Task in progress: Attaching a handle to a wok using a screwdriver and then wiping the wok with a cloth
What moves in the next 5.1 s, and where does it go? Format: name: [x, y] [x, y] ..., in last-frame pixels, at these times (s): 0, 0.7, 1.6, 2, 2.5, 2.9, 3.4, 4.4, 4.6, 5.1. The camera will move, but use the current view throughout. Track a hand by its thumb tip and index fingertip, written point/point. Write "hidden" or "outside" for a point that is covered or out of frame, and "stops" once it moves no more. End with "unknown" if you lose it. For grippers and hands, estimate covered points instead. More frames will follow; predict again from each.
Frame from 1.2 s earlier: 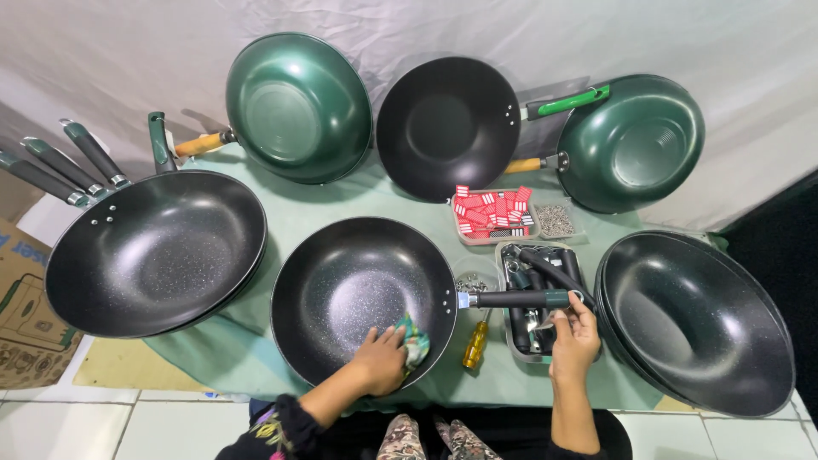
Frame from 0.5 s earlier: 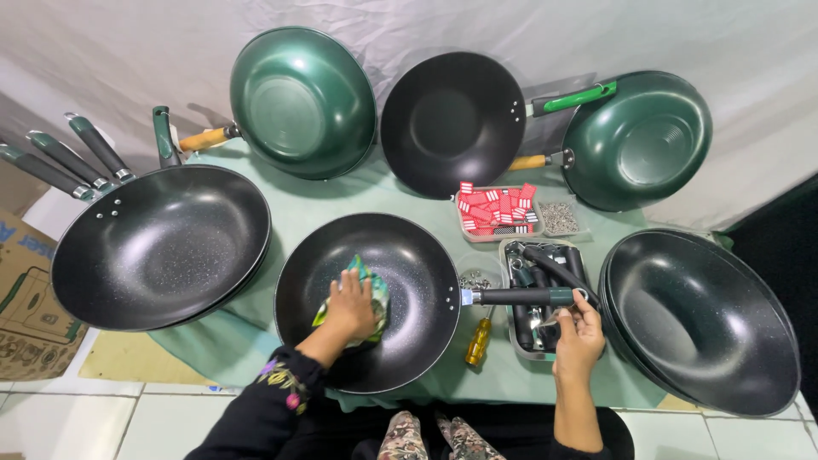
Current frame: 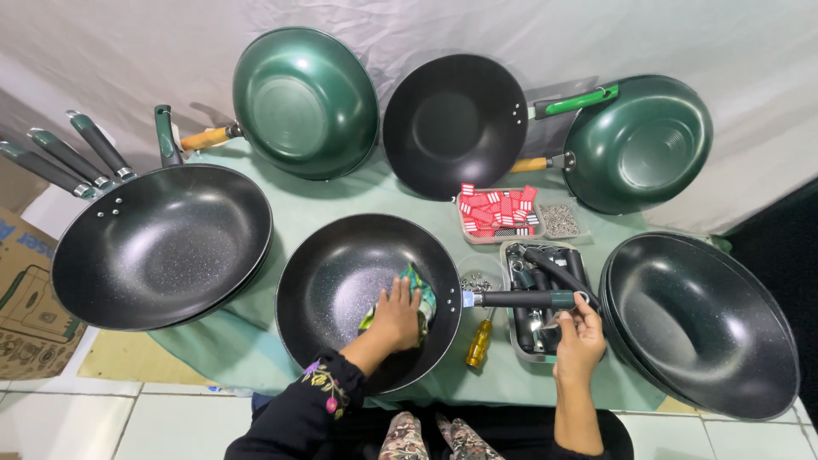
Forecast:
green and yellow patterned cloth: [408, 303] [369, 342] [396, 298] [408, 317] [370, 345] [338, 315] [404, 308] [340, 314] [356, 299] [404, 308]
left hand: [413, 327]/[417, 286] [374, 361]/[374, 330] [405, 311]/[403, 278] [409, 343]/[417, 302] [378, 360]/[380, 336] [346, 320]/[337, 311] [408, 326]/[403, 306] [349, 326]/[342, 308] [364, 305]/[356, 295] [408, 333]/[409, 296]

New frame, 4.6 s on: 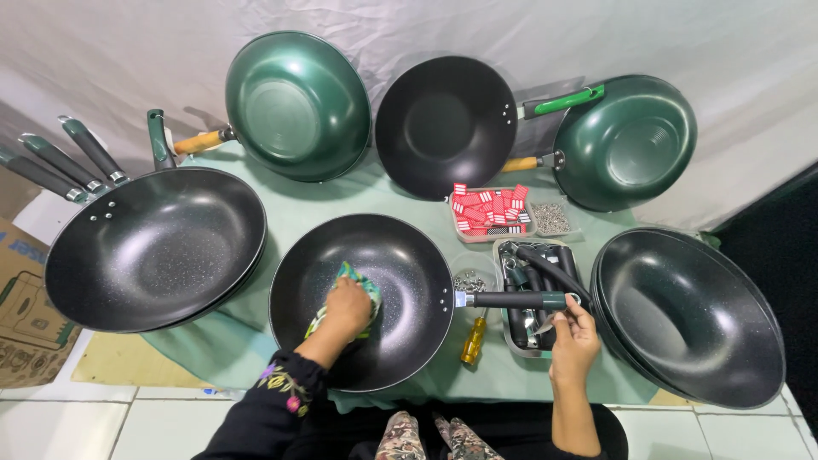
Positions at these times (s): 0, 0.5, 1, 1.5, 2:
green and yellow patterned cloth: [351, 300] [400, 308] [370, 354] [335, 314] [384, 311]
left hand: [360, 306]/[352, 296] [404, 334]/[405, 296] [369, 375]/[365, 368] [344, 324]/[336, 307] [385, 330]/[395, 304]

